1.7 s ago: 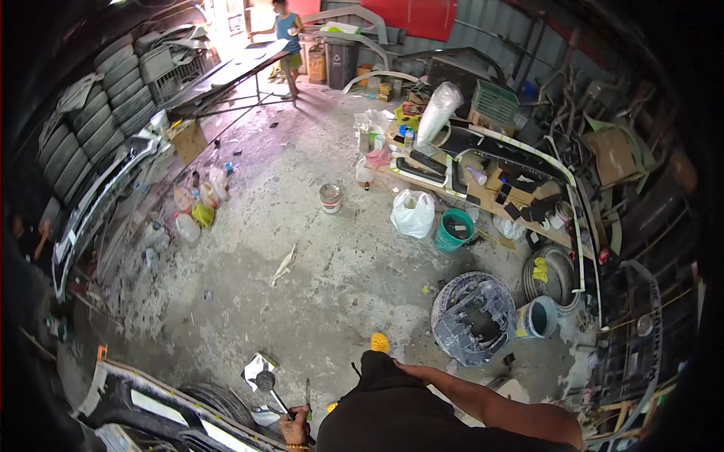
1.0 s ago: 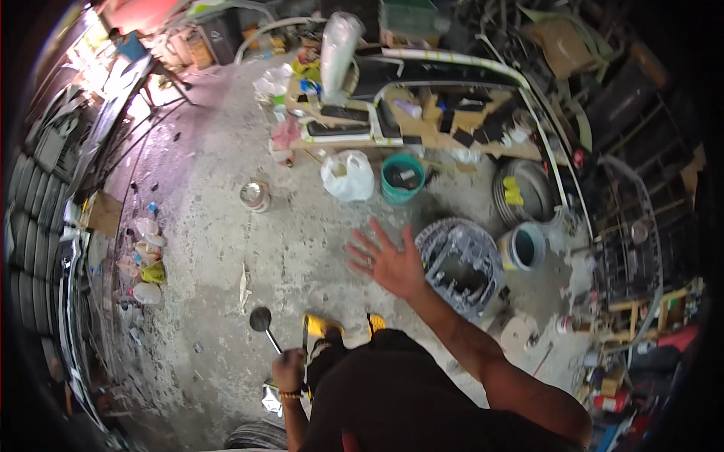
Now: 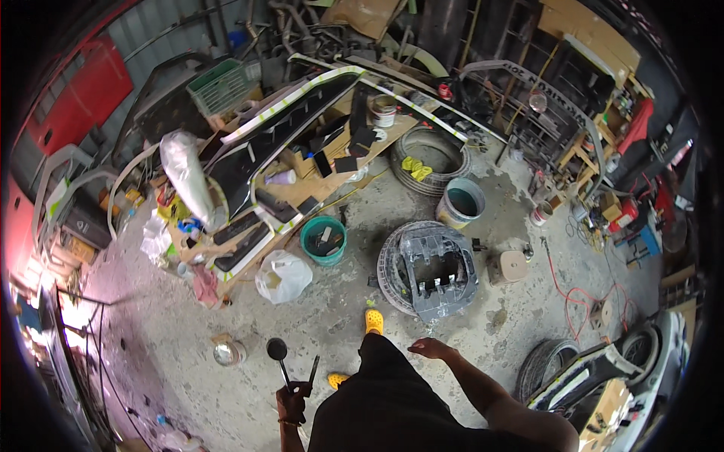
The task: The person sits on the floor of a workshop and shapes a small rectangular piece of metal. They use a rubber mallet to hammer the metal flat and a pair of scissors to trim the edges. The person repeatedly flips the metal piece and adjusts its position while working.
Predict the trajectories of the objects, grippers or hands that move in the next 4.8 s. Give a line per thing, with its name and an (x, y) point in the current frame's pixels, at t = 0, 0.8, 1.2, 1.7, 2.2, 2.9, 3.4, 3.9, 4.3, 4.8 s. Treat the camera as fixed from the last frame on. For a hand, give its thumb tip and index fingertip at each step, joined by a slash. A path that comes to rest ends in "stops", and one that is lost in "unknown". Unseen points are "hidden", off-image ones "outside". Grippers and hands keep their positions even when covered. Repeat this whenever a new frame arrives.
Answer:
black rubber mallet: (284, 373) (376, 226) (412, 206) (437, 239) (410, 310) (413, 251) (427, 225) (448, 254) (442, 308) (444, 332)
small green-handled metal scraper: (312, 374) (378, 240) hidden hidden hidden hidden hidden (457, 241) (458, 295) (459, 318)
black utility knife: hidden hidden hidden hidden hidden hidden (393, 164) (425, 215) (442, 272) (445, 296)
left hand: (307, 384)/(307, 387) (386, 242)/(386, 249) (401, 227)/(399, 221) (365, 175)/(364, 169) (376, 148)/(378, 143) (361, 119)/(354, 119) (391, 166)/(394, 168) (413, 220)/(422, 219) (427, 277)/(440, 273) (428, 293)/(433, 294)
right hand: (407, 351)/(410, 349) (396, 238)/(385, 240) (411, 206)/(402, 207) (433, 233)/(428, 240) (400, 311)/(391, 316) (411, 249)/(404, 253) (429, 219)/(422, 223) (453, 246)/(445, 241) (453, 299)/(450, 291) (454, 319)/(453, 311)

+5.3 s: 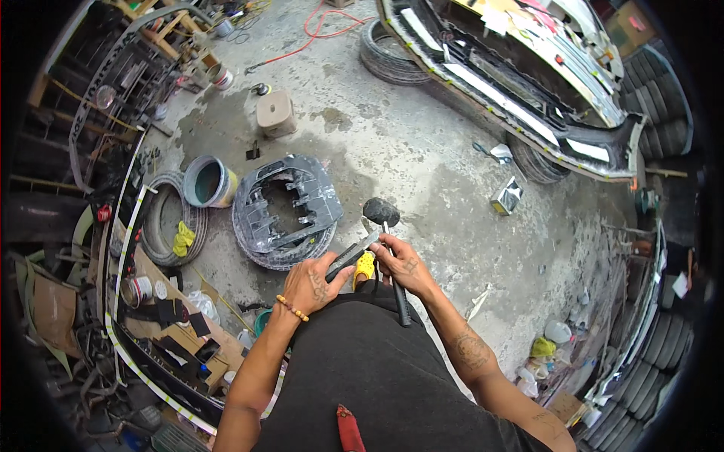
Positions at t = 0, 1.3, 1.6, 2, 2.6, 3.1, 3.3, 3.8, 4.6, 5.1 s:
black rubber mallet: (391, 254) (486, 161) (494, 163) (497, 171) (490, 195) (502, 185) (503, 186) (502, 185) (497, 192) (498, 193)
small green-handled metal scraper: (372, 236) (477, 142) (484, 142) (488, 152) (483, 175) (494, 170) stops
black utility knife: (352, 254) (461, 140) (470, 139) (473, 143) (444, 110) (475, 156) (477, 155) (476, 152) (452, 112) (475, 162)
left hand: (349, 270)/(335, 262) (460, 144)/(441, 137) (469, 143)/(451, 135) (471, 148)/(459, 137) (445, 115)/(437, 108) (478, 158)/(468, 154) (479, 158)/(472, 152) (480, 158)/(464, 149) (458, 117)/(442, 114) (483, 166)/(463, 162)
right hand: (372, 244)/(370, 248) (473, 141)/(468, 156) (481, 142)/(478, 159) (486, 149)/(479, 163) (479, 169)/(476, 188) (490, 164)/(484, 176) (493, 163)/(486, 178) (491, 160)/(485, 181) (491, 171)/(484, 185) (492, 174)/(486, 188)

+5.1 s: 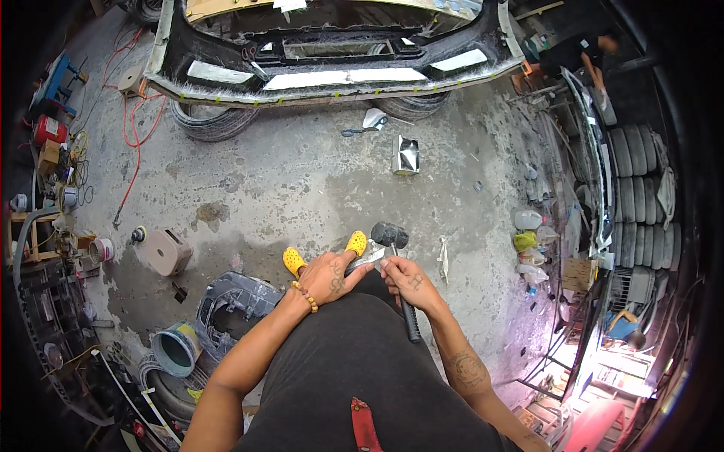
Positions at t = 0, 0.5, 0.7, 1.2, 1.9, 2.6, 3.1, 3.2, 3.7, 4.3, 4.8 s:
black rubber mallet: (400, 277) (398, 265) (390, 261) (398, 262) (395, 271) (408, 273) (434, 282) (425, 277) (409, 277) (402, 265) (398, 268)
small green-handled metal scraper: (381, 257) (382, 248) (374, 243) (386, 257) (385, 256) (390, 263) (419, 271) (409, 265) (392, 275) (384, 255) (388, 257)
black utility knife: (360, 261) (357, 244) (340, 245) (341, 247) (358, 261) (361, 264) (294, 245) (335, 249) (351, 247) (352, 256) (359, 259)
left hand: (369, 266)/(348, 265) (363, 251)/(343, 248) (348, 238)/(328, 238) (349, 255)/(330, 253) (366, 270)/(346, 264) (367, 273)/(348, 263) (306, 244)/(292, 250) (343, 258)/(327, 254) (376, 261)/(374, 258) (357, 262)/(344, 258) (365, 267)/(342, 267)
right hand: (383, 261)/(386, 278) (381, 249)/(383, 265) (373, 241)/(376, 257) (385, 250)/(371, 248) (377, 259)/(377, 268) (388, 263)/(392, 274) (421, 271)/(409, 278) (412, 266)/(400, 271) (396, 265)/(380, 271) (391, 259)/(384, 255) (385, 260)/(380, 259)

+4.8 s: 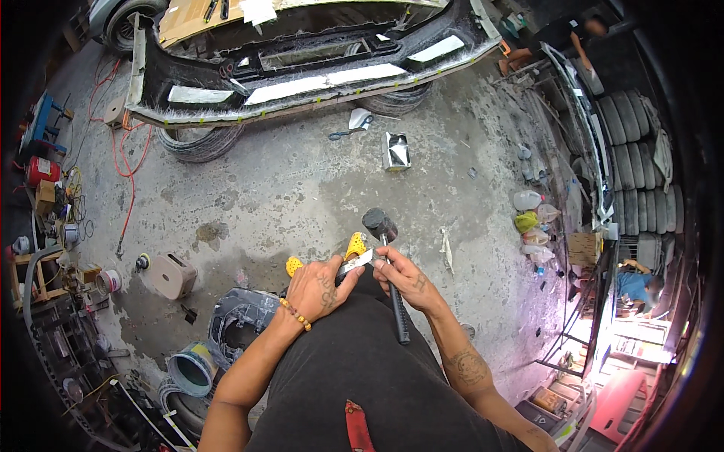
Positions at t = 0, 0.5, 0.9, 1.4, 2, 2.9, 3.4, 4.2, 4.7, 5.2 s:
black rubber mallet: (391, 269) (397, 271) (400, 269) (398, 268) (405, 278) (408, 264) (425, 271) (423, 269) (437, 275) (429, 277)
small green-handled metal scraper: (380, 259) (382, 265) (380, 263) (379, 261) (384, 267) (388, 258) (405, 258) (405, 261) (419, 267) (413, 270)
black utility knife: (352, 264) (357, 271) (357, 270) (351, 265) (283, 227) (358, 260) (291, 234) (372, 268) (324, 248) (373, 268)
left hand: (358, 272)/(336, 274) (362, 279)/(346, 266) (364, 277)/(346, 267) (359, 271)/(335, 275) (298, 227)/(285, 242) (366, 265)/(345, 266) (300, 232)/(288, 246) (378, 275)/(355, 274) (334, 251)/(315, 257) (381, 277)/(352, 275)
right hand: (377, 262)/(373, 262) (377, 270)/(381, 270) (378, 268)/(384, 269) (379, 265)/(381, 267) (384, 273)/(386, 278) (388, 264)/(390, 263) (406, 266)/(406, 270) (404, 267)/(405, 267) (418, 272)/(419, 276) (410, 276)/(411, 276)

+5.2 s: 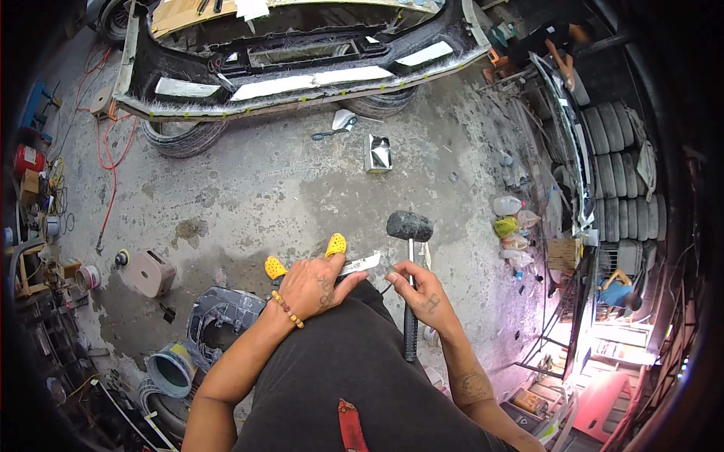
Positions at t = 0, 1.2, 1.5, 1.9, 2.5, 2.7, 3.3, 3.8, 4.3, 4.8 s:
black rubber mallet: (411, 277) (424, 279) (414, 267) (436, 224) (463, 159) (465, 155) (442, 146) (397, 147) (359, 132) (341, 132)
small green-handled metal scraper: (395, 270) (401, 269) (392, 257) (411, 225) (442, 166) (445, 165) (426, 156) (389, 156) (355, 139) (334, 135)
black utility knife: (355, 267) (263, 215) (371, 262) (287, 190) (319, 173) (338, 161) (369, 138) (349, 154) (317, 153) (306, 151)
left hand: (363, 276)/(334, 273) (288, 220)/(274, 229) (374, 273)/(352, 265) (308, 181)/(294, 197) (346, 157)/(348, 162) (358, 145)/(360, 157) (388, 119)/(388, 126) (357, 139)/(354, 146) (322, 142)/(324, 146) (311, 144)/(313, 145)
right hand: (392, 276)/(392, 276) (408, 278)/(409, 280) (396, 265)/(396, 269) (413, 234)/(412, 238) (442, 170)/(439, 176) (445, 168)/(442, 174) (425, 158)/(422, 163) (388, 157)/(384, 159) (354, 141)/(353, 144) (335, 137)/(335, 140)

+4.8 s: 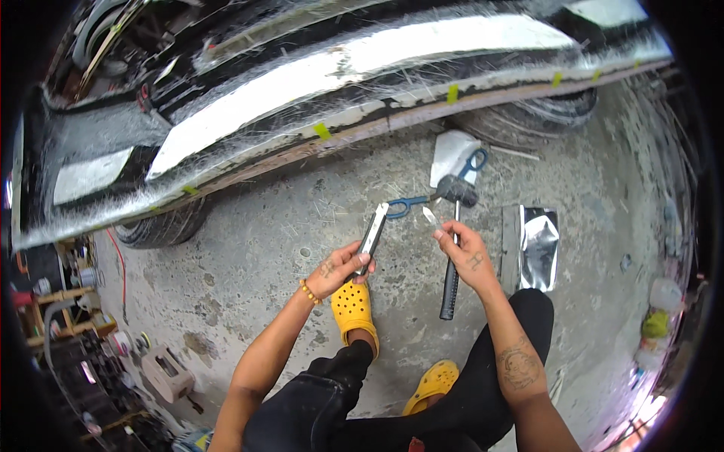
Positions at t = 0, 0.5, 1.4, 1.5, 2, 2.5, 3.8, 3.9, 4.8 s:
black rubber mallet: (455, 241) (428, 261) (445, 277) (440, 267) (440, 267) (440, 267) (415, 264) (408, 264) (417, 252)
small green-handled metal scraper: (436, 223) (410, 237) (322, 251) (297, 245) (317, 244) (339, 242) (523, 243) (517, 240) (538, 235)
black utility knife: (371, 238) (324, 202) stops
shiny rectangular metal can: (532, 247) (532, 247) (532, 247) (532, 247) (532, 247) (523, 254) (497, 249) stops
left hand: (369, 254)/(380, 248) (329, 253)/(313, 241) (324, 234)/(325, 235) (305, 237)/(302, 239) (287, 244)/(277, 250) (335, 255)/(342, 250) (423, 258)/(408, 261) (414, 256)/(405, 262) (420, 265)/(415, 270)
right hand: (438, 232)/(439, 237) (407, 248)/(410, 245) (442, 275)/(437, 255) (439, 272)/(435, 253) (498, 220)/(512, 187) (536, 253)/(548, 228) (521, 247)/(520, 244) (513, 245)/(513, 241) (540, 237)/(540, 234)

